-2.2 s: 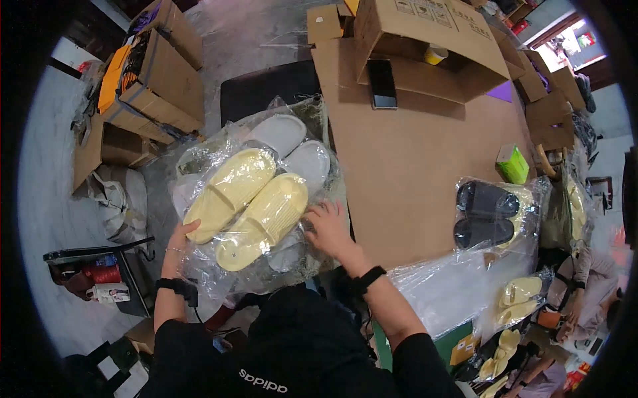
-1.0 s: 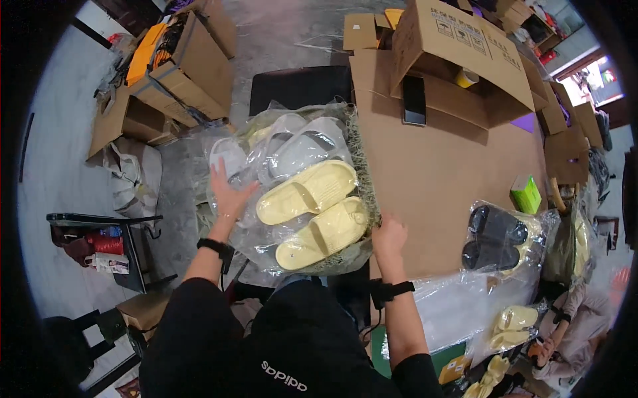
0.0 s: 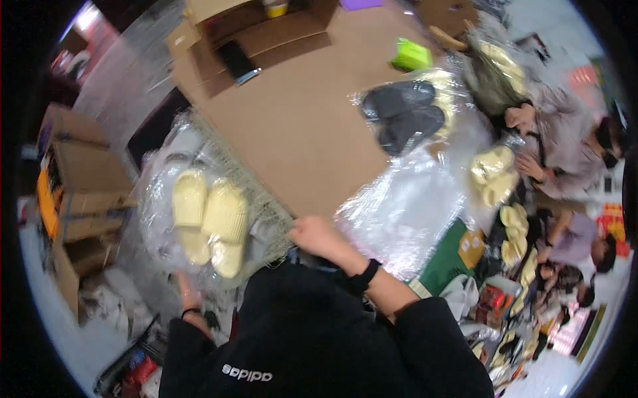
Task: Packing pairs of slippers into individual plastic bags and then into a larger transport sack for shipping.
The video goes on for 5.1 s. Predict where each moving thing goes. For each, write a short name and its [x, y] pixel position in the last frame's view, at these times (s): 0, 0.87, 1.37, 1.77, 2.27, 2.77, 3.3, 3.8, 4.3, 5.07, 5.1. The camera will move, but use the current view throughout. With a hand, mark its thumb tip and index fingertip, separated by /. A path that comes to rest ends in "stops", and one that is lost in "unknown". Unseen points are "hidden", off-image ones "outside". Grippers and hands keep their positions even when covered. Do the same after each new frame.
green woven sack: [204, 204] [202, 224] [203, 206] [249, 194] stops
pair of white slippers: hidden hidden [457, 308] [457, 308] [454, 305] [456, 297] [428, 291] [396, 316] [394, 310] [390, 296] [389, 295]
clear plastic bag: hidden hidden hidden hidden hidden [411, 217] [406, 217] [413, 223] [404, 213] [419, 229] [420, 229]
left hand: [175, 267]/[189, 259] [195, 273]/[199, 270] [145, 264]/[133, 259] [310, 199]/[319, 175] unknown
right hand: [296, 230]/[301, 230] [298, 265]/[294, 263] [284, 249]/[274, 240] [391, 244]/[390, 250] [439, 323]/[457, 326] [460, 300]/[464, 297] [427, 293]/[433, 290] [395, 317]/[403, 312] [391, 314]/[395, 313] [389, 289]/[394, 286] [388, 289]/[393, 287]

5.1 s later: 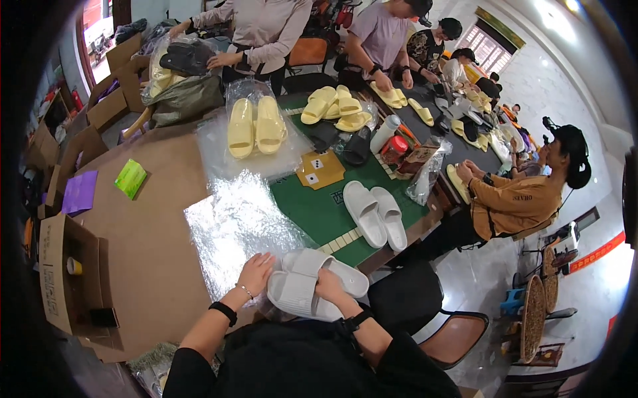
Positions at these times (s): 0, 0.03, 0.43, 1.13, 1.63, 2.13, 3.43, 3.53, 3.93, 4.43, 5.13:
pair of white slippers: [315, 285] [314, 284] [319, 278] [307, 277] [284, 257] [279, 244] [186, 271] [181, 273] [177, 278] stops
clear plastic bag: [254, 239] [253, 239] [257, 238] [269, 251] [280, 256] [283, 260] [187, 275] [183, 276] [184, 283] stops
pair of yellow slippers: hidden hidden hidden [465, 185] [465, 185] [465, 185] [389, 215] [385, 208] [382, 211] [383, 204] [330, 238]
left hand: [269, 268]/[272, 256] [271, 270]/[274, 258] [281, 276]/[284, 262] [298, 282]/[303, 267] [325, 302]/[335, 286] [275, 283]/[265, 267] [169, 285]/[154, 275] [197, 275]/[185, 260] [251, 296]/[239, 268] [261, 305]/[252, 267] [260, 291]/[262, 271]
right hand: [311, 280]/[312, 273] [311, 281]/[313, 274] [317, 277]/[319, 272] [308, 277]/[309, 271] [281, 253]/[286, 248] [282, 242]/[288, 240] [379, 244]/[381, 241] [396, 236]/[400, 231] [391, 227]/[406, 209] [393, 210]/[394, 197] [354, 242]/[355, 237]

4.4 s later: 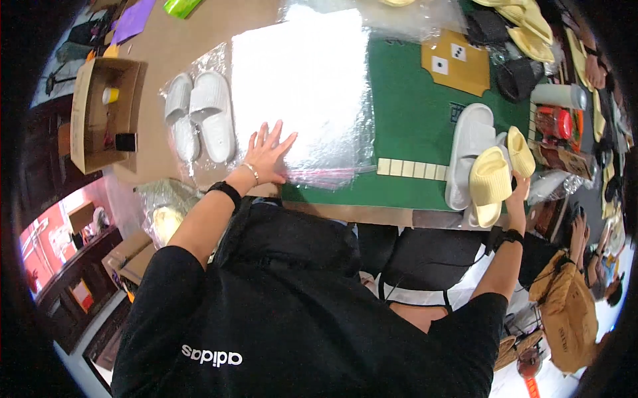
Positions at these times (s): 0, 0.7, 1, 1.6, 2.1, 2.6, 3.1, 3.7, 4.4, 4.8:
pair of yellow slippers: [500, 174] [387, 198] [375, 198] [313, 242] [314, 187] [223, 116] [167, 108] [183, 88] stops
clear plastic bag: [302, 99] [302, 105] [299, 101] [316, 109] [323, 147] [242, 136] [181, 114] [190, 105] stops
pair of white slippers: [471, 147] [471, 147] [471, 147] [471, 147] [471, 147] [471, 147] [471, 147] [482, 164] [463, 154] [399, 236]
clear plastic bag: hidden hidden hidden hidden hidden hidden hidden [307, 96] [313, 99] [332, 91]
left hand: [280, 181]/[294, 133] [287, 166]/[301, 146] [294, 158]/[303, 135] [305, 147]/[316, 129] [323, 208]/[345, 189] [233, 226]/[243, 212] [187, 154]/[188, 141] [224, 131]/[228, 110] [328, 164]/[341, 140] [335, 160]/[344, 133]
right hand: [502, 181]/[515, 169] [431, 193]/[437, 189] [406, 185]/[421, 183] [377, 212]/[384, 196] [355, 165]/[362, 162] [259, 95]/[277, 97] [228, 170]/[227, 146] [474, 194]/[490, 199] [471, 167]/[477, 165] [403, 240]/[419, 229]

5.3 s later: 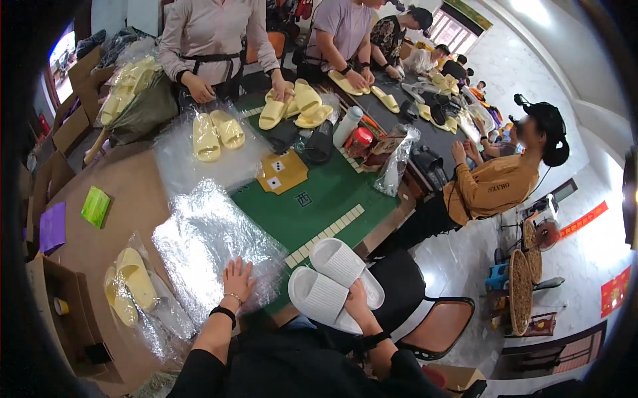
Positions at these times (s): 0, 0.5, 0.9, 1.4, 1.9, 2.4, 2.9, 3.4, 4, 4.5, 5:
pair of white slippers: [335, 285] [318, 278] [297, 284] [284, 272] [244, 239] [223, 236] [142, 272] [136, 278] [135, 285] [151, 272] [151, 272]
clear plastic bag: [224, 249] [224, 246] [224, 248] [230, 248] [245, 249] [245, 253] [164, 274] [149, 293] [142, 295] [155, 284] [155, 284]
left hand: [255, 280]/[250, 262] [249, 273]/[249, 260] [252, 265]/[251, 252] [267, 273]/[268, 255] [299, 306]/[305, 283] [239, 283]/[211, 263] [159, 306]/[148, 295] [130, 321]/[113, 316] [182, 303]/[163, 276] [242, 288]/[228, 258] [263, 287]/[233, 256]
right hand: [343, 291]/[340, 279] [325, 282]/[322, 271] [299, 284]/[295, 277] [282, 279]/[280, 274] [246, 242]/[250, 239] [252, 241]/[258, 241] [154, 270]/[159, 254] [259, 297]/[261, 289] [287, 305]/[289, 300] [288, 286]/[288, 283] [320, 226]/[318, 226]

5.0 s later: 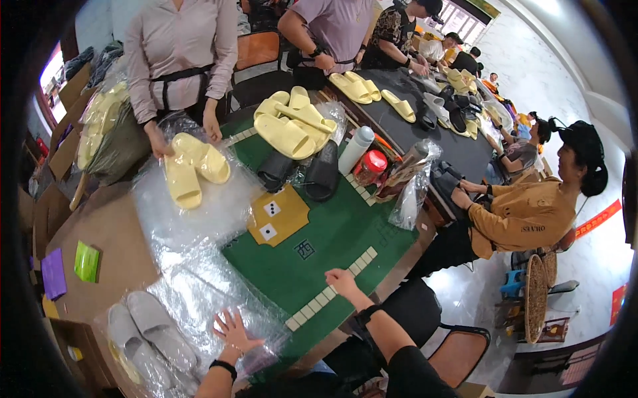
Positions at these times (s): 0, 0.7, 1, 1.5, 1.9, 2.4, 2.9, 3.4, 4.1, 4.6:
pair of black slippers: [300, 170] [300, 166] [296, 167] [306, 267] [301, 318] [316, 302] [294, 310] [315, 302] [289, 320] [290, 323]
left hand: [267, 343]/[233, 310] [270, 346]/[234, 315] [268, 345]/[234, 313] [268, 338]/[237, 304] [261, 336]/[242, 304] [256, 337]/[246, 302] [253, 342]/[243, 307] [257, 337]/[251, 296] [249, 360]/[240, 341] [261, 367]/[242, 341]
right hand: [329, 274]/[326, 273] [325, 185]/[324, 185] [312, 185]/[310, 183] [319, 269]/[316, 263] [313, 328]/[315, 327] [339, 319]/[344, 315] [328, 311]/[326, 291] [323, 304]/[324, 298] [309, 316]/[312, 296] [311, 314]/[315, 295]

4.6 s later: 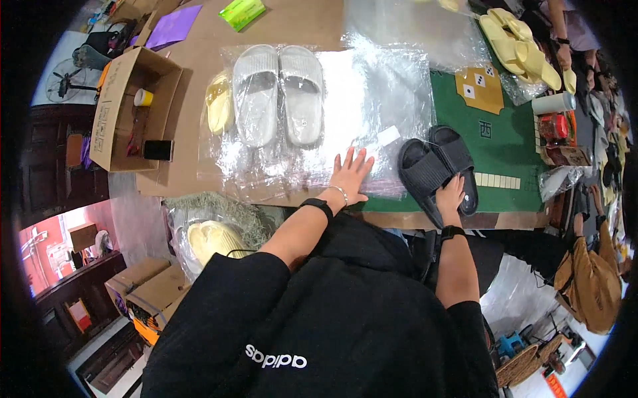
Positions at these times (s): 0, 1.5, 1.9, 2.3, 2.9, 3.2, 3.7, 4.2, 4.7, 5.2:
pair of black slippers: [438, 173] [425, 185] [408, 204] [430, 198] [430, 191] [427, 177] [436, 138] [442, 148] [411, 121] [340, 95]
clear plastic bag: [374, 124] [386, 112] [393, 117] [402, 111] [412, 119] [420, 128] [466, 157] [470, 213] [425, 162] [348, 121]
left hand: [365, 196]/[374, 158] [377, 161]/[382, 149] [381, 150]/[387, 143] [393, 145]/[398, 137] [401, 166]/[412, 150] [416, 173]/[428, 156] [457, 228]/[478, 209] [427, 309]/[461, 293] [398, 164]/[380, 124] [328, 148]/[318, 136]
right hand: [443, 186]/[457, 173] [437, 199]/[442, 194] [426, 214]/[428, 200] [446, 206]/[445, 201] [429, 195]/[435, 193] [427, 183]/[433, 181] [437, 148]/[449, 147] [449, 157]/[454, 157] [429, 132]/[436, 136] [350, 84]/[364, 86]

